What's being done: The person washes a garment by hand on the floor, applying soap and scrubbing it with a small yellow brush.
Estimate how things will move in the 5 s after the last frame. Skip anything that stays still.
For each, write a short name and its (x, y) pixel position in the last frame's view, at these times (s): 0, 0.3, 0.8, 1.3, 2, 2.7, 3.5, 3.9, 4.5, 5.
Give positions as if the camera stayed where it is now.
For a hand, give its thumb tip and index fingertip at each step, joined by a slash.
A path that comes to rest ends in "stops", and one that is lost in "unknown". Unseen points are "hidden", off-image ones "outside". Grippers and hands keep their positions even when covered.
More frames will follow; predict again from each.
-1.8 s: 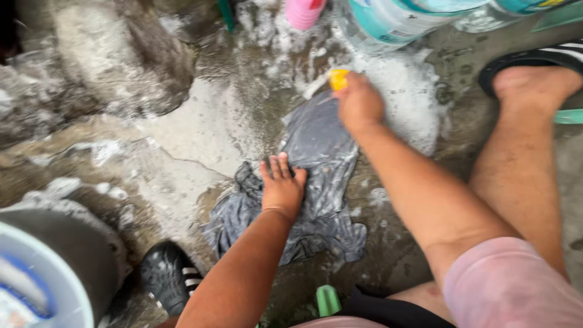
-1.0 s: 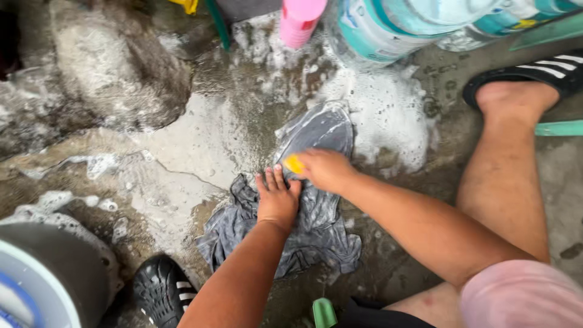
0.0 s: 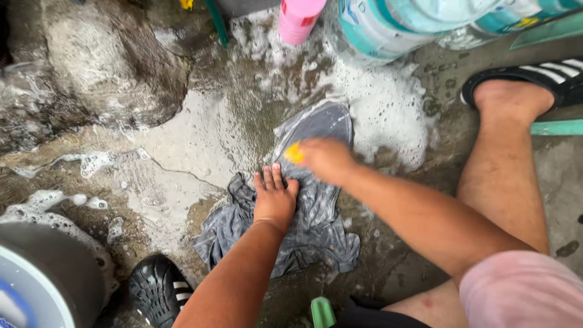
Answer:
gray garment: (291, 210) (292, 206) (291, 213) (292, 212) (291, 209) (292, 207) (305, 225) (313, 305) (221, 318) (252, 129)
small yellow scrub brush: (296, 153) (282, 154) (317, 106) (304, 153) (286, 133) (340, 118) (370, 178) hidden (502, 327) (337, 236)
right hand: (306, 146)/(305, 129) (294, 150)/(296, 132) (315, 112)/(322, 100) (320, 121)/(324, 108) (289, 143)/(290, 129) (334, 129)/(345, 117) (353, 159)/(355, 145) unknown

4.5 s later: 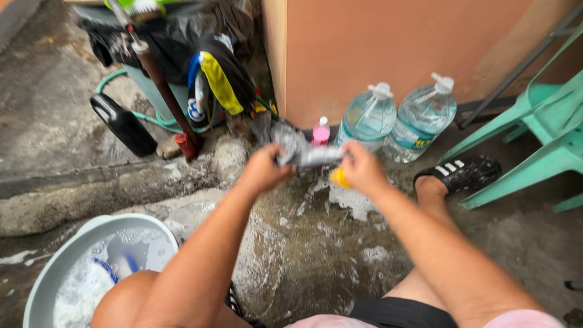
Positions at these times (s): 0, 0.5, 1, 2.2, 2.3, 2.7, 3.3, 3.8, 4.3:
gray garment: (293, 148) (288, 201) (285, 202) (287, 204) (289, 210) (292, 214) (287, 221) (289, 218) (289, 216)
small yellow scrub brush: (342, 178) (333, 277) (328, 270) (347, 265) (337, 256) (302, 256) (315, 236) (298, 250) (297, 253)
left hand: (292, 168)/(288, 159) (289, 259)/(291, 253) (282, 264)/(282, 261) (290, 267)/(281, 267) (290, 268)/(280, 269) (294, 270)/(284, 271) (294, 277)/(286, 279) (294, 273)/(287, 276) (294, 271)/(287, 274)
right hand: (346, 158)/(344, 151) (323, 257)/(322, 251) (317, 254)/(320, 249) (331, 256)/(337, 251) (327, 252)/(332, 241) (298, 262)/(307, 254) (315, 240)/(318, 237) (305, 253)/(304, 244) (299, 259)/(297, 252)

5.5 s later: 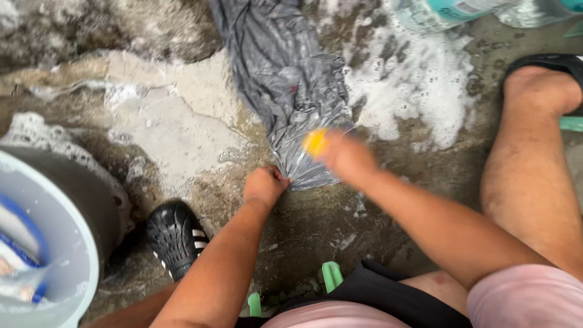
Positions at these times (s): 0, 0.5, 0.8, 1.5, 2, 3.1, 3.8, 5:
gray garment: (290, 87) (294, 92) (289, 92) (292, 92) (289, 95) (280, 86) (278, 96) (287, 99)
small yellow scrub brush: (317, 143) (302, 182) (330, 147) (342, 127) (349, 131) (353, 167) (325, 202) (302, 145)
left hand: (290, 182)/(279, 183) (291, 184)/(279, 184) (289, 184)/(278, 185) (287, 183)/(280, 185) (291, 181)/(281, 182) (279, 167)/(278, 168) (271, 180)/(250, 180) (272, 155)/(263, 162)
right hand: (326, 155)/(325, 138) (305, 188)/(310, 169) (325, 161)/(336, 149) (339, 137)/(347, 122) (342, 141)/(351, 132) (356, 142)/(363, 156) (322, 186)/(329, 191) (319, 145)/(329, 134)

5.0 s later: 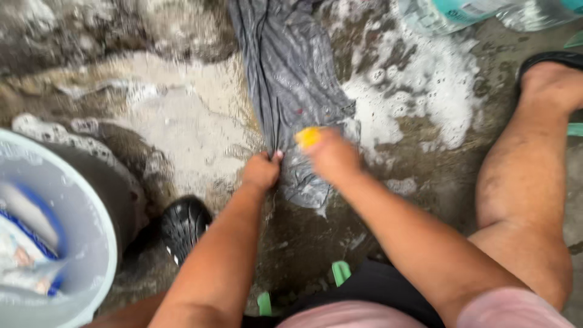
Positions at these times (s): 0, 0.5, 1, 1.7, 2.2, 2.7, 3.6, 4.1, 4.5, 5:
gray garment: (296, 96) (300, 93) (298, 90) (296, 90) (294, 89) (289, 88) (282, 104) (272, 104) (279, 104) (280, 102)
small yellow scrub brush: (310, 138) (289, 145) (298, 138) (308, 136) (279, 152) (326, 122) (338, 214) (321, 149) (309, 122) (306, 169)
left hand: (280, 149)/(270, 156) (268, 145)/(271, 159) (267, 146)/(270, 158) (279, 159)/(271, 161) (277, 162)/(271, 163) (270, 149)/(265, 141) (285, 177)/(299, 166) (295, 195)/(297, 185) (292, 200)/(305, 188) (290, 207)/(309, 189)
right hand: (326, 139)/(335, 129) (297, 155)/(300, 138) (306, 147)/(311, 132) (306, 148)/(312, 140) (289, 153)/(285, 142) (321, 134)/(326, 117) (322, 194)/(336, 191) (323, 160)/(325, 145) (307, 134)/(313, 111) (307, 173)/(310, 165)

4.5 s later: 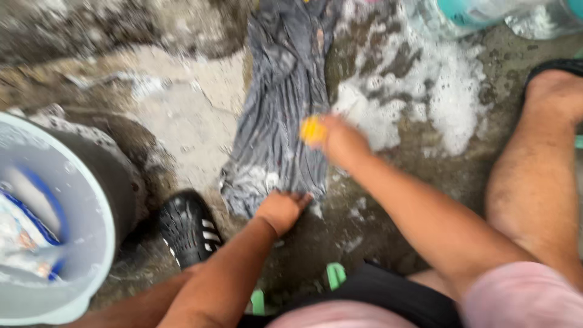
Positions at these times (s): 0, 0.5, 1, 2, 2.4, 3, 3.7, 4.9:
gray garment: (284, 111) (286, 110) (282, 115) (283, 114) (286, 110) (271, 90) outside outside
small yellow scrub brush: (313, 130) (309, 176) (311, 114) (328, 107) (304, 132) (342, 152) (468, 222) outside
left hand: (294, 207)/(308, 195) (292, 214)/(311, 196) (295, 215)/(313, 198) (291, 215)/(310, 197) (298, 213)/(314, 198) (299, 178)/(299, 166) unknown
right hand: (311, 143)/(318, 120) (310, 180)/(314, 173) (308, 127)/(324, 117) (327, 114)/(336, 112) (305, 149)/(318, 139) (342, 136)/(340, 112) (562, 193)/outside outside

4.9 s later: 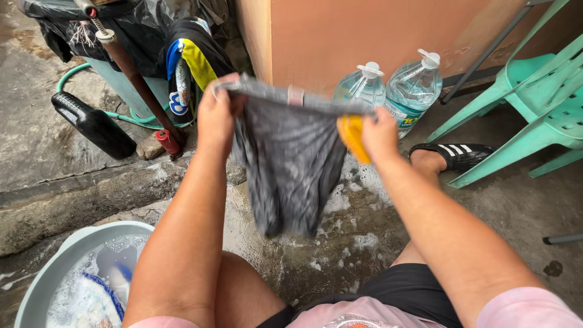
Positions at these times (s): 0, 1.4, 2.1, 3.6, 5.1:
gray garment: (290, 150) (275, 198) (282, 186) (276, 192) (283, 172)
small yellow scrub brush: (354, 138) (335, 257) (345, 215) (350, 223) (350, 184)
left hand: (224, 86)/(236, 78) (293, 247)/(291, 242) (274, 222)/(263, 234) (297, 240)/(299, 246) (251, 173)/(246, 173)
right hand: (368, 119)/(369, 115) (335, 239)/(340, 239) (351, 195)/(351, 194) (351, 203)/(347, 206) (352, 164)/(349, 168)

